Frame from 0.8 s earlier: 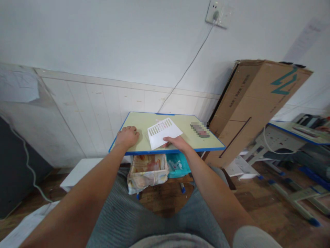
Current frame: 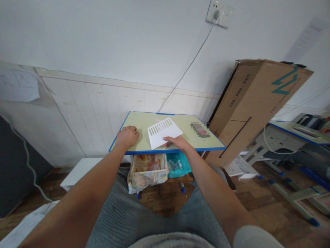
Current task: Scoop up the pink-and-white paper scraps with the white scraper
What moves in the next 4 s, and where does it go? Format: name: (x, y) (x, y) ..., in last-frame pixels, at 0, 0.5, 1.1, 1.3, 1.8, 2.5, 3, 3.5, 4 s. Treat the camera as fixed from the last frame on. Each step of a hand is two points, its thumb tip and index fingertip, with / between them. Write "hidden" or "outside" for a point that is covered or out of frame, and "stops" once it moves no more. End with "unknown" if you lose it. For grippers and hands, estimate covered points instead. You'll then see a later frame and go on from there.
white slotted plastic scraper: (164, 132) (172, 127) (171, 127) (169, 127) (169, 129) (168, 131) (167, 132) (175, 127) (171, 128)
right hand: (161, 139)/(163, 136) (168, 133)/(170, 134) (164, 133)/(166, 134) (162, 133)/(166, 134) (164, 136)/(166, 137) (164, 137)/(166, 136) (166, 138)/(166, 134) (168, 131)/(171, 132) (165, 134)/(167, 133)

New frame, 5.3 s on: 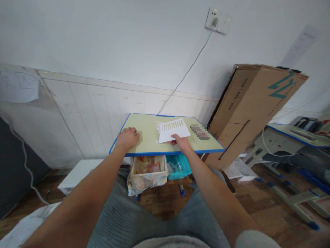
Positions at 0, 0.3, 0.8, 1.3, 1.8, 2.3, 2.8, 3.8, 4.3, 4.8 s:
white slotted plastic scraper: (174, 130) (171, 130) (179, 132) (181, 133) (180, 133) (180, 133) (179, 134) (177, 131) (179, 132) (181, 134)
right hand: (169, 136)/(171, 136) (166, 136)/(169, 137) (173, 134)/(174, 135) (177, 132)/(178, 133) (177, 132)/(178, 133) (178, 131)/(179, 133) (177, 132)/(178, 133) (172, 136)/(175, 137) (174, 135)/(176, 137) (177, 133)/(178, 135)

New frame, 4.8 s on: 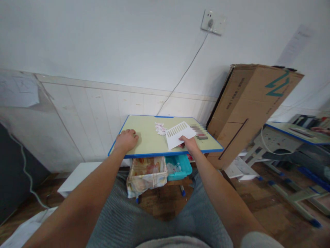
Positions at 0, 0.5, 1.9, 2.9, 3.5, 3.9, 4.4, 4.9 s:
white slotted plastic scraper: (180, 134) (181, 133) (182, 133) (172, 119) (174, 116) (170, 115) (174, 116) (174, 120)
left hand: (135, 135)/(134, 134) (135, 135)/(134, 134) (135, 136)/(134, 135) (144, 122)/(144, 123) (145, 124)/(148, 124) stops
right hand: (176, 134)/(177, 136) (176, 135)/(179, 137) (178, 131)/(179, 135) (168, 124)/(170, 125) (170, 121)/(171, 123) (166, 120)/(168, 123) (169, 123)/(172, 128) (169, 125)/(172, 131)

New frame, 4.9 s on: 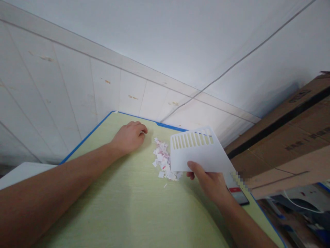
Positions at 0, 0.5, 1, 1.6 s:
white slotted plastic scraper: (199, 152) (191, 158) (190, 169) (218, 194)
right hand: (186, 161)/(190, 174) (178, 173)/(179, 188) (180, 190)/(185, 208) (203, 212)/(208, 233)

